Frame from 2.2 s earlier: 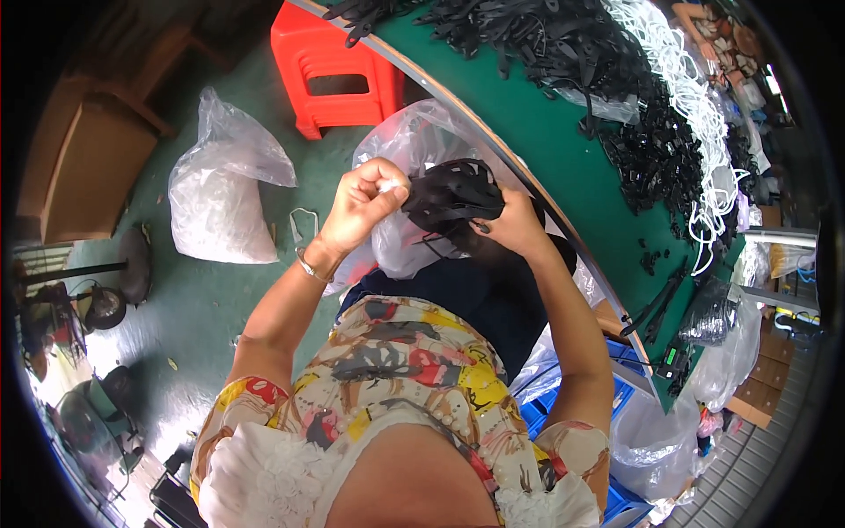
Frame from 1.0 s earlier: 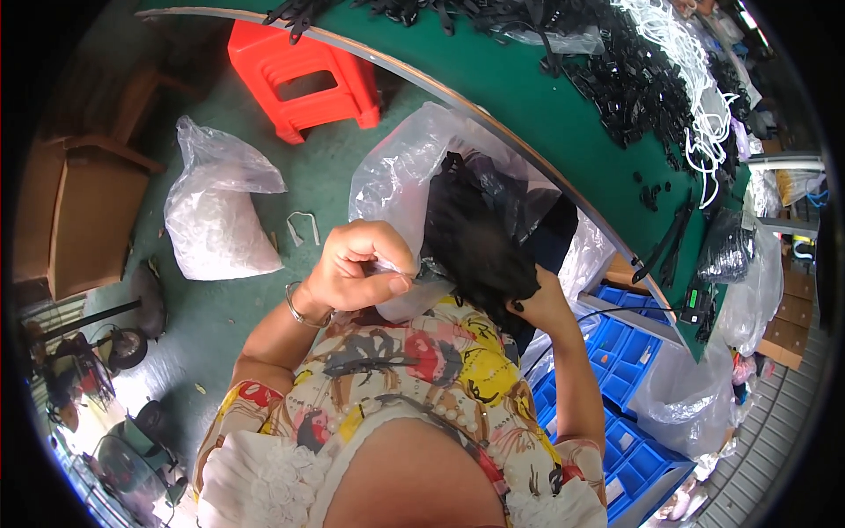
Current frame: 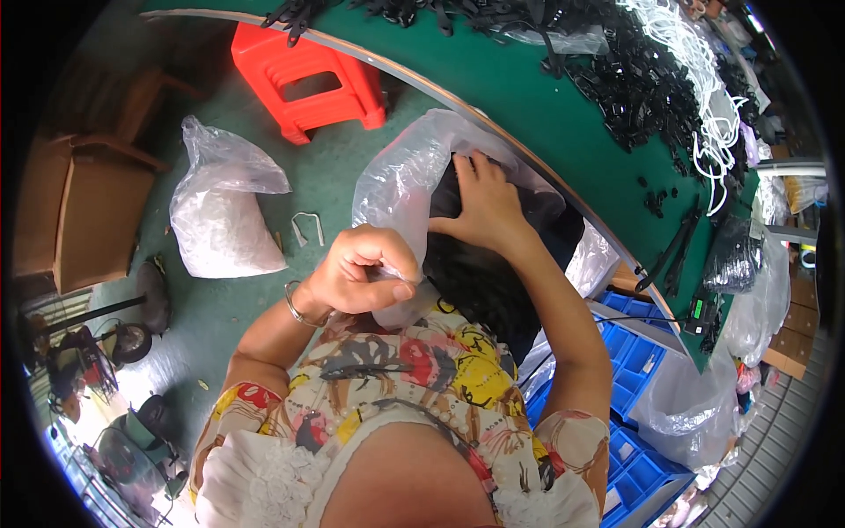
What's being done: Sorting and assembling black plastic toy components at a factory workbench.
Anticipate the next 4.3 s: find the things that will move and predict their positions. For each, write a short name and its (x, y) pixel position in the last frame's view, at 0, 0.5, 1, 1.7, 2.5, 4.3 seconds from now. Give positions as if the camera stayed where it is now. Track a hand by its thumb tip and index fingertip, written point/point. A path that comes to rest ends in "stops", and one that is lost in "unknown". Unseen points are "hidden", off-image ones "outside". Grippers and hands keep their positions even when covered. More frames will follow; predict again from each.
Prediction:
large bundle of black straps: (475, 264) (471, 266) (474, 259) (468, 251) (478, 255) (459, 253)
large clear plastic bag: (409, 178) (380, 165) (380, 157) (378, 180) (351, 166) (351, 166)
left hand: (408, 294)/(403, 280) (383, 259)/(379, 247) (350, 185)/(346, 179) (338, 226)/(333, 202) (438, 180)/(440, 195) (444, 186)/(442, 197)
right hand: (437, 226)/(464, 161) (444, 213)/(447, 184) (501, 227)/(503, 206) (500, 238)/(499, 220) (497, 241)/(496, 217) (482, 253)/(481, 235)

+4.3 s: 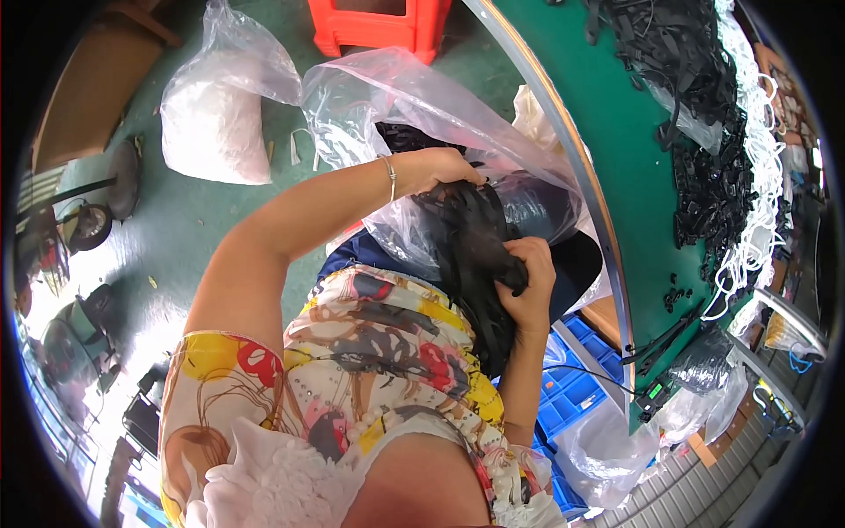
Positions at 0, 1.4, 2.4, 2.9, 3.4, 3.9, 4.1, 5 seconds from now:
large bundle of black straps: (478, 257) (485, 266) (483, 265) (481, 263) (478, 263) (479, 263) (478, 263) (486, 273)
small bunch of black straps: hidden (416, 123) (384, 212) (397, 187) (409, 187) (404, 205) (409, 204) (370, 150)
left hand: (487, 177)/(479, 187) (419, 127)/(426, 127) (432, 192)/(429, 200) (417, 154)/(418, 161) (433, 177)/(437, 185) (459, 182)/(450, 192) (458, 188)/(447, 193) (393, 148)/(383, 162)
right hand: (504, 272)/(513, 256) (521, 269)/(531, 248) (520, 275)/(528, 254) (519, 274)/(525, 254) (516, 274)/(525, 256) (510, 271)/(520, 255) (507, 271)/(518, 256) (521, 271)/(526, 244)

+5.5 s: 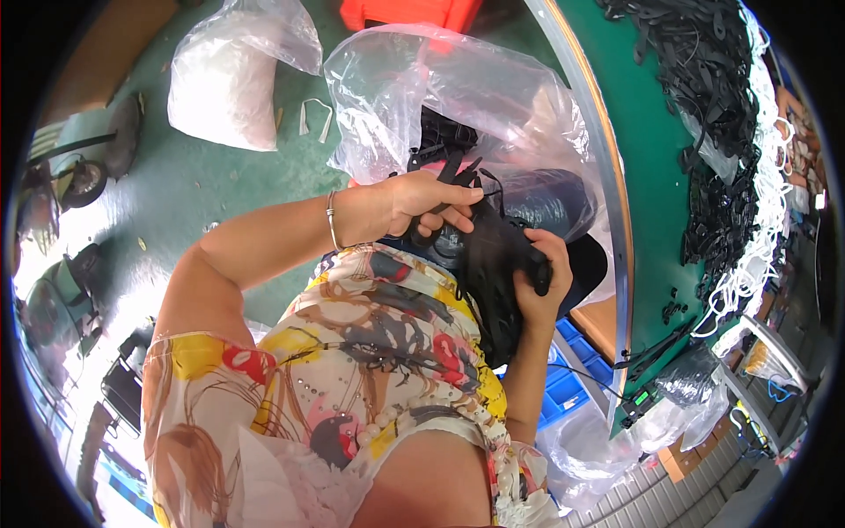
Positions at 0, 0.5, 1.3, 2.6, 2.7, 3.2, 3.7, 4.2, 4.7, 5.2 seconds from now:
large bundle of black straps: (499, 271) (488, 268) (502, 278) (500, 292) (500, 291) (498, 297) (504, 276) (512, 294) (509, 286) (515, 284)
small bunch of black straps: (438, 195) (442, 178) (425, 176) (414, 220) (407, 217) (408, 218) (415, 241) (427, 274) (419, 235) (453, 200)
left hand: (482, 196)/(467, 212) (467, 189)/(458, 193) (452, 184)/(452, 185) (434, 244)/(425, 269) (430, 242)/(418, 265) (433, 242)/(423, 256) (456, 288)/(467, 257) (438, 311)/(462, 295) (452, 255)/(445, 270) (486, 239)/(484, 233)
right hand: (524, 267)/(534, 246) (506, 273)/(513, 258) (522, 271)/(553, 219) (466, 215)/(482, 213) (469, 218)/(477, 213) (471, 233)/(480, 219) (507, 300)/(505, 289) (514, 231)/(516, 217) (523, 200)/(532, 192) (537, 208)/(539, 192)

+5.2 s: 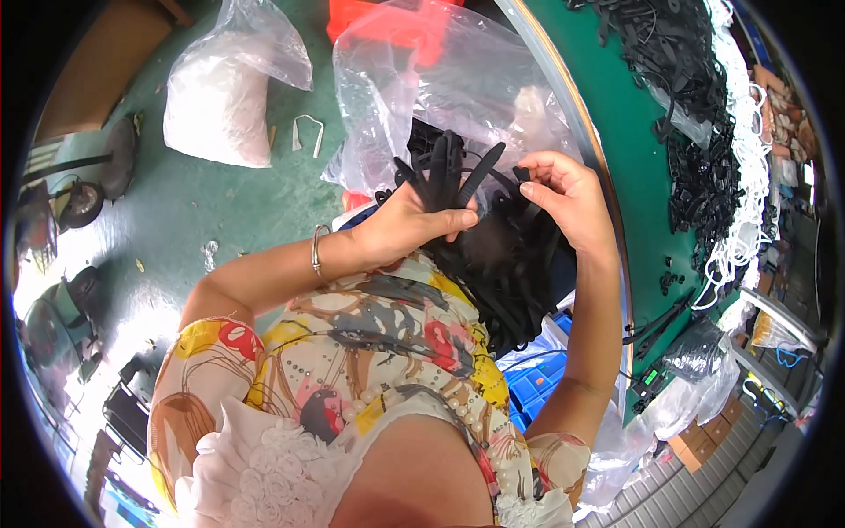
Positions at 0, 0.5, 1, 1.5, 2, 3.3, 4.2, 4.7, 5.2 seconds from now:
large bundle of black straps: (510, 264) (514, 278) (509, 276) (508, 287) (510, 268) (515, 264) (510, 268) (503, 266) (516, 275)
small bunch of black straps: (441, 182) (481, 194) (437, 223) (430, 267) (419, 245) (434, 200) (442, 204) (439, 206) (467, 170)
left hand: (476, 216)/(474, 212) (512, 225)/(505, 214) (474, 240)/(479, 232) (425, 300)/(463, 298) (439, 282)/(454, 271) (460, 230)/(477, 224) (474, 226)/(476, 209) (468, 228)/(484, 217) (497, 202)/(499, 199)
right hand: (522, 187)/(523, 171) (522, 187)/(522, 170) (503, 249)/(506, 228) (479, 226)/(485, 213) (516, 232)/(523, 226) (519, 166)/(518, 162) (546, 221)/(552, 215) (531, 214)/(535, 207) (555, 242)/(563, 236)

